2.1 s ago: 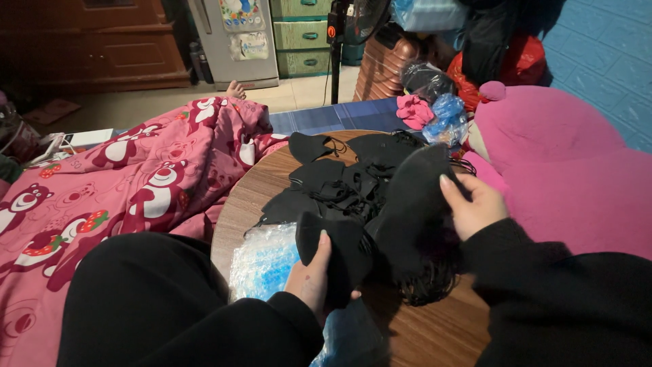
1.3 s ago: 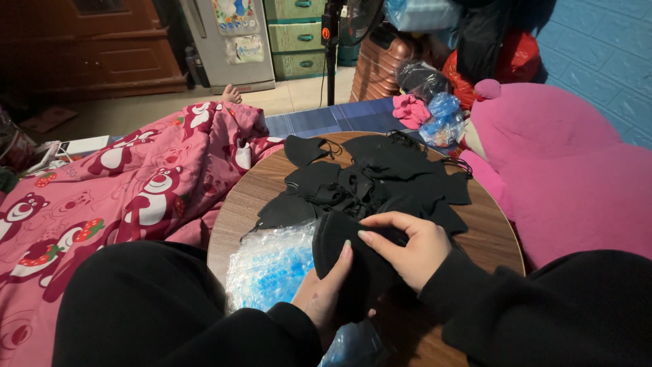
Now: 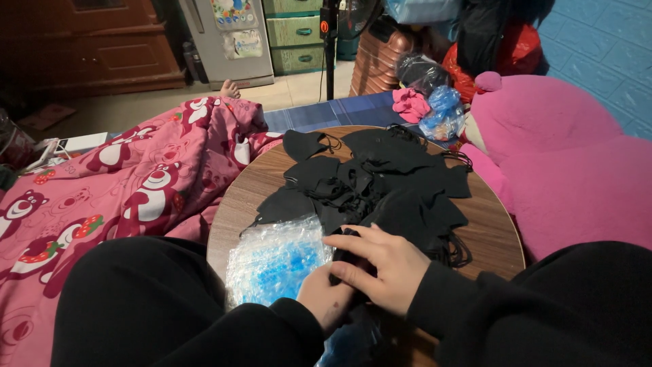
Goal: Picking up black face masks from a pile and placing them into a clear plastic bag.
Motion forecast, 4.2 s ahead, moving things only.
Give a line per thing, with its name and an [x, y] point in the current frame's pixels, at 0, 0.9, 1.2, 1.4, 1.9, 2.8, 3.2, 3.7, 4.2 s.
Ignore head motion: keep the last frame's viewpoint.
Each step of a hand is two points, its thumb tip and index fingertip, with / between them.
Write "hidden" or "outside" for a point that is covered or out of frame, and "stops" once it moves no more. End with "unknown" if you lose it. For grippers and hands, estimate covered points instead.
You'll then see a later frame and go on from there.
stack of black face masks: [349, 260] [344, 256] [347, 260] [347, 262] [340, 263] [363, 268] [355, 245] stops
black face mask: [402, 216] [402, 216] [399, 223] [393, 227] [383, 236] [367, 263] hidden hidden hidden
left hand: [356, 263]/[365, 276] [333, 237]/[344, 260] [338, 240]/[349, 268] [338, 241]/[350, 262] [335, 233]/[365, 250] [359, 253]/[373, 269] [350, 271]/[353, 258] [355, 267]/[355, 260] [354, 267]/[356, 264]
right hand: [338, 269]/[327, 241] [403, 239]/[423, 212] [404, 242]/[421, 214] [405, 227]/[416, 217] [394, 216]/[394, 206] [371, 239]/[367, 233] [341, 248]/[348, 214] [344, 251]/[342, 218] [345, 253]/[341, 221]

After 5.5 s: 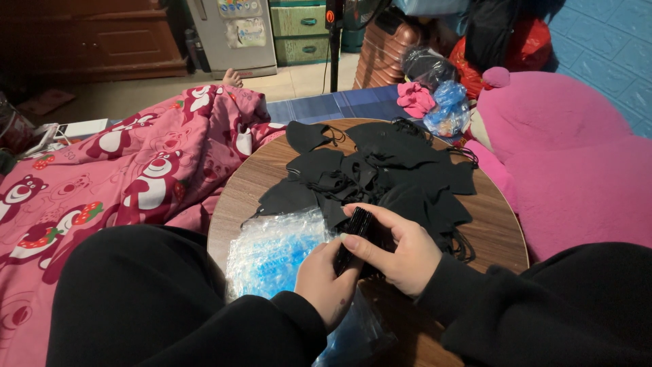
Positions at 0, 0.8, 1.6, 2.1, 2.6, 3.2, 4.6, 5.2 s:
stack of black face masks: [360, 240] [375, 257] [370, 264] [364, 275] [386, 259] [362, 265] [359, 228] [355, 228]
clear plastic bag: [277, 262] [277, 262] [308, 272] [323, 241] [334, 227] [331, 234] [352, 213] [380, 230]
left hand: [357, 261]/[358, 261] [366, 240]/[374, 277] [298, 259]/[288, 254] [315, 215]/[298, 205] [304, 204]/[310, 225] [329, 245]/[340, 232] [384, 271]/[400, 241] [411, 293]/[431, 267]
right hand: [351, 244]/[346, 213] [381, 234]/[376, 231] [374, 240]/[371, 242] [364, 250]/[364, 249] [389, 237]/[384, 231] [376, 253]/[357, 237] [390, 215]/[385, 221] [390, 227]/[377, 217]

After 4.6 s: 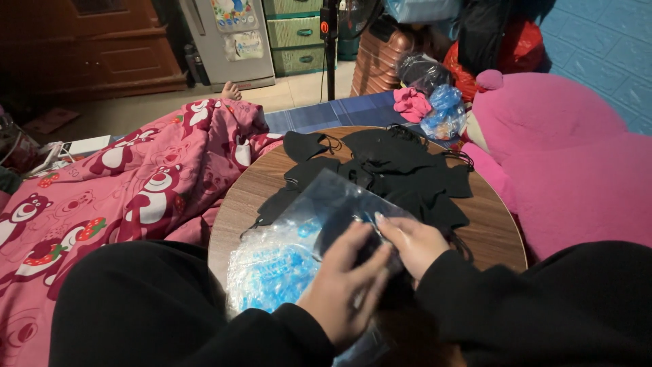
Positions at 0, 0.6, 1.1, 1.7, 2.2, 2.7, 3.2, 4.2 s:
stack of black face masks: [354, 236] [351, 236] [381, 250] [350, 273] [319, 220] [369, 236] [373, 265] [335, 237]
clear plastic bag: [341, 222] [365, 238] [390, 250] [373, 266] [326, 212] [376, 223] [368, 247] [334, 227]
left hand: [377, 279]/[391, 248] [402, 299]/[422, 273] [368, 258]/[372, 225] [324, 237]/[324, 265] [269, 219]/[294, 223] [353, 249]/[357, 255] [345, 244]/[356, 264] [309, 230]/[329, 238]
right hand: [385, 222]/[380, 228] [385, 234]/[373, 224] [380, 232]/[378, 221] [366, 253]/[361, 240] [405, 194]/[379, 228] [392, 212]/[390, 210] [385, 215]/[377, 221] [358, 244]/[347, 245]

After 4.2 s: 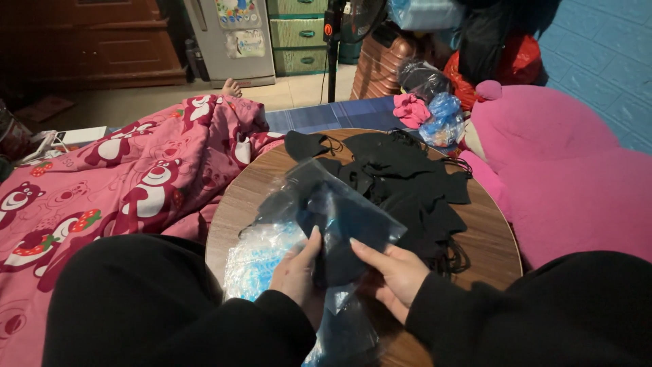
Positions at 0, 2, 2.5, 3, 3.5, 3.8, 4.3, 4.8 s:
stack of black face masks: hidden [393, 240] [393, 240] [393, 240] [393, 240] [393, 240] [388, 241] [375, 258]
left hand: [313, 231]/[332, 241] [308, 249]/[318, 247] [313, 248]/[319, 248] [312, 250]/[320, 252] [315, 258]/[326, 257] [315, 259]/[327, 256] [317, 255]/[327, 252] [341, 236]/[368, 267]

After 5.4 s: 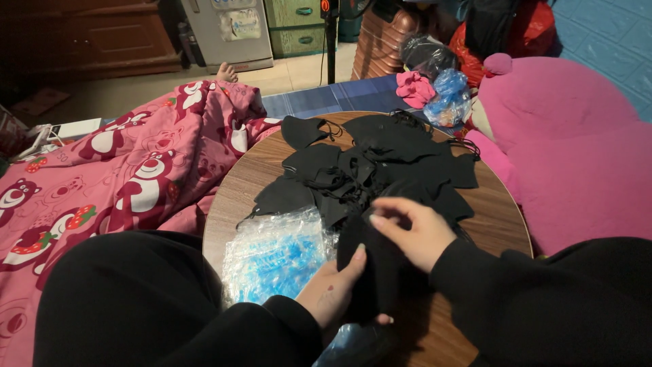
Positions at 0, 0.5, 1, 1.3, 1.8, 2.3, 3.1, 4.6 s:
stack of black face masks: [367, 265] [359, 265] [362, 263] [356, 260] [347, 260] [360, 261] [356, 253] [335, 243]
black face mask: hidden [398, 215] [400, 218] [410, 211] [375, 241] [366, 259] [360, 252] hidden
black face mask: hidden hidden hidden hidden hidden hidden [400, 199] [405, 215]
left hand: [361, 246]/[378, 273] [352, 241]/[374, 262] [350, 241]/[373, 265] [342, 238]/[362, 262] [349, 229]/[376, 247] [357, 243]/[377, 261] [348, 244]/[362, 263] [323, 239]/[336, 253]
right hand: [378, 225]/[374, 207] [403, 228]/[421, 185] [403, 230]/[412, 198] [422, 202]/[445, 189] [384, 218]/[383, 203] [367, 229]/[360, 216] [368, 249]/[387, 246] [421, 194]/[431, 189]

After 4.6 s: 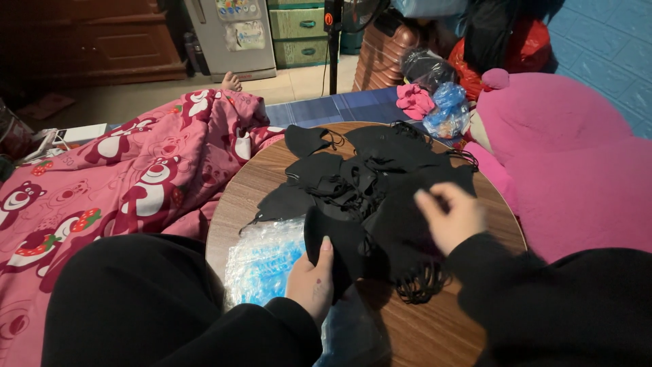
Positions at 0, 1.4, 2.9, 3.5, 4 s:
stack of black face masks: [336, 247] [358, 263] [337, 251] [344, 256] [343, 258]
black face mask: [405, 219] [363, 261] hidden hidden hidden
black face mask: hidden hidden [396, 226] [398, 222] [406, 210]
left hand: [324, 242]/[337, 256] [351, 243]/[368, 269] [322, 235]/[337, 258] [331, 240]/[345, 262] [329, 241]/[346, 261]
right hand: [421, 199]/[431, 194] [365, 236]/[359, 222] [402, 232]/[418, 205] [400, 240]/[418, 213] [433, 189]/[440, 187]

